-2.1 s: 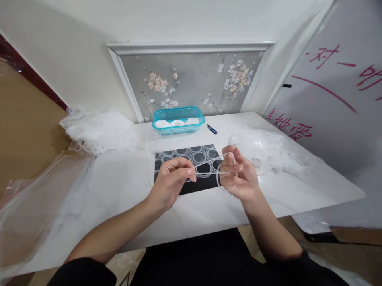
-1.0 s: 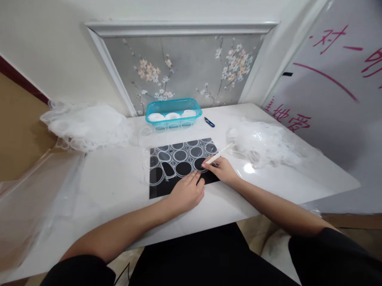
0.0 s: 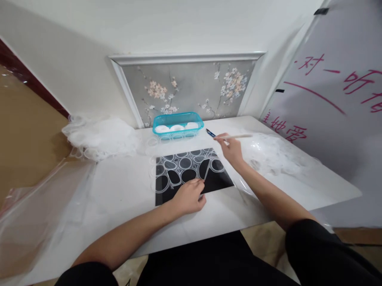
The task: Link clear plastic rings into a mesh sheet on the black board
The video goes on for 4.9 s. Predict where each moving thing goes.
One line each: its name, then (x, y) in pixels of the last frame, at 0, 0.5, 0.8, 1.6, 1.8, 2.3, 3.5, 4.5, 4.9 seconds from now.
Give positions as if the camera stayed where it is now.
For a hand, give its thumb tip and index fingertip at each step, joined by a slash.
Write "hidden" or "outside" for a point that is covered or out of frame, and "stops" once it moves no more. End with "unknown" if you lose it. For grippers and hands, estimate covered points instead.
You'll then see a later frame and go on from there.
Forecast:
white stick tool: (234, 137) (235, 136) (223, 130) (223, 153) (222, 153) (231, 152) (216, 166) (240, 179) (260, 159)
left hand: (203, 196)/(204, 194) (204, 189)/(204, 189) (207, 163)/(201, 153) (200, 160)/(200, 167) (199, 161)/(198, 168) (210, 158)/(206, 163) (203, 160)/(204, 162) (206, 162)/(207, 159) (209, 152)/(209, 150)
right hand: (216, 145)/(212, 147) (223, 137)/(220, 142) (207, 138)/(207, 142) (209, 158)/(209, 163) (209, 159)/(209, 164) (217, 158)/(215, 161) (204, 163)/(201, 159) (224, 169)/(227, 172) (232, 158)/(234, 163)

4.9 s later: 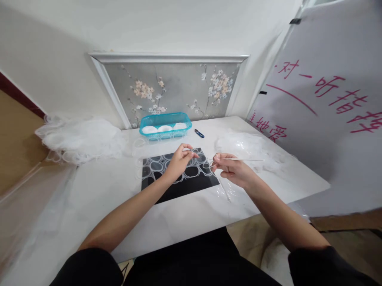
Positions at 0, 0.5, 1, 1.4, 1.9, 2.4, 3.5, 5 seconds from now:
white stick tool: (239, 160) (228, 168) (231, 171) (219, 172) (210, 182) (224, 179) (241, 155) (226, 173)
bunch of clear plastic rings: (210, 165) (187, 171) (176, 175) (190, 177) (185, 181) (198, 186) hidden hidden
left hand: (194, 154)/(194, 152) (181, 163)/(176, 157) (164, 166)/(161, 156) (171, 171)/(168, 149) (188, 171)/(189, 156) (192, 165)/(192, 159) (217, 183)/(217, 179) (216, 199)/(212, 181)
right hand: (214, 160)/(216, 164) (190, 167)/(192, 173) (191, 166)/(180, 176) (191, 166)/(184, 162) (191, 173)/(185, 175) (204, 171)/(205, 176) (229, 146)/(234, 135) (210, 175)/(206, 177)

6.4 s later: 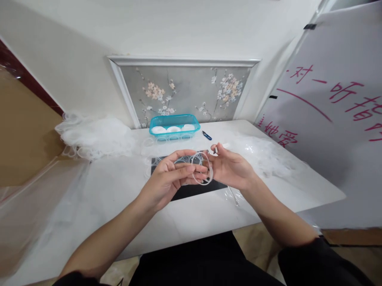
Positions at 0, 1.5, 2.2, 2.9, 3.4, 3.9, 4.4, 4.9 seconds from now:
white stick tool: (214, 149) (221, 145) (228, 145) stops
bunch of clear plastic rings: (202, 168) (207, 146) (189, 122) (187, 124) (187, 128) stops
left hand: (197, 168)/(195, 154) (209, 145)/(213, 141) (195, 119)/(191, 127) (192, 118)/(185, 126) (177, 128)/(170, 131) (176, 128)/(169, 130) (184, 126)/(182, 123) (187, 120)/(184, 121)

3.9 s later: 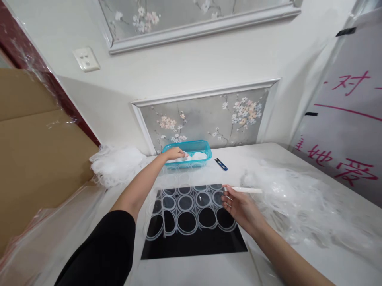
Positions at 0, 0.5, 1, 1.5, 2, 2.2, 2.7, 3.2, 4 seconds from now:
white stick tool: (244, 190) (241, 191) (244, 189) (244, 188) (244, 187) (244, 187) (251, 235) (229, 249) (252, 220)
clear sheet of die-cut rings: (186, 203) (186, 203) (186, 203) (186, 203) (186, 203) (186, 203) (186, 203) (180, 203) (183, 224)
left hand: (187, 156)/(181, 158) (196, 153)/(194, 150) (199, 147)/(197, 148) (206, 149)/(204, 148) (206, 146)/(203, 146) (199, 146)/(197, 148) (172, 197)/(173, 194) (132, 218)/(131, 227) (138, 272)/(140, 271)
right hand: (227, 186)/(223, 187) (224, 188)/(221, 189) (227, 185)/(224, 188) (228, 183)/(225, 187) (226, 184)/(223, 189) (226, 185)/(224, 189) (228, 216)/(224, 219) (215, 224)/(214, 225) (219, 209)/(217, 201)

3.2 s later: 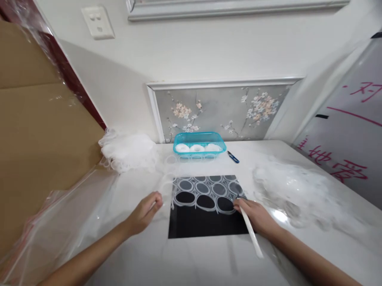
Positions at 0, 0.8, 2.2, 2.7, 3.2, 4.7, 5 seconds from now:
white stick tool: (249, 228) (279, 205) (186, 200) (189, 199) (201, 171) (211, 197) (236, 200)
clear sheet of die-cut rings: (202, 188) (209, 206) (209, 202) stops
left hand: (160, 200)/(159, 209) (171, 247)/(170, 246) unknown
right hand: (235, 207)/(232, 209) (246, 195)/(237, 188) (172, 211)/(173, 213) (174, 212)/(174, 214) (185, 172)/(182, 173) (202, 191)/(198, 190) (217, 199)/(214, 201)

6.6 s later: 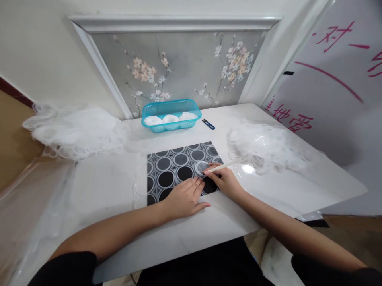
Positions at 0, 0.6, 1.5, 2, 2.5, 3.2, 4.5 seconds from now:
white stick tool: (221, 167) (244, 162) (246, 153) (240, 160) (239, 160) (268, 135) (218, 168)
left hand: (210, 208)/(204, 184) (220, 204)/(212, 180) (225, 200)/(218, 175) (224, 198)/(218, 176) (223, 197)/(218, 176) (220, 211)/(213, 180) (211, 213)/(203, 185)
right hand: (206, 172)/(203, 177) (228, 159)/(222, 161) (238, 149)/(230, 148) (223, 165)/(219, 166) (223, 165)/(219, 166) (239, 136)/(235, 138) (204, 171)/(201, 173)

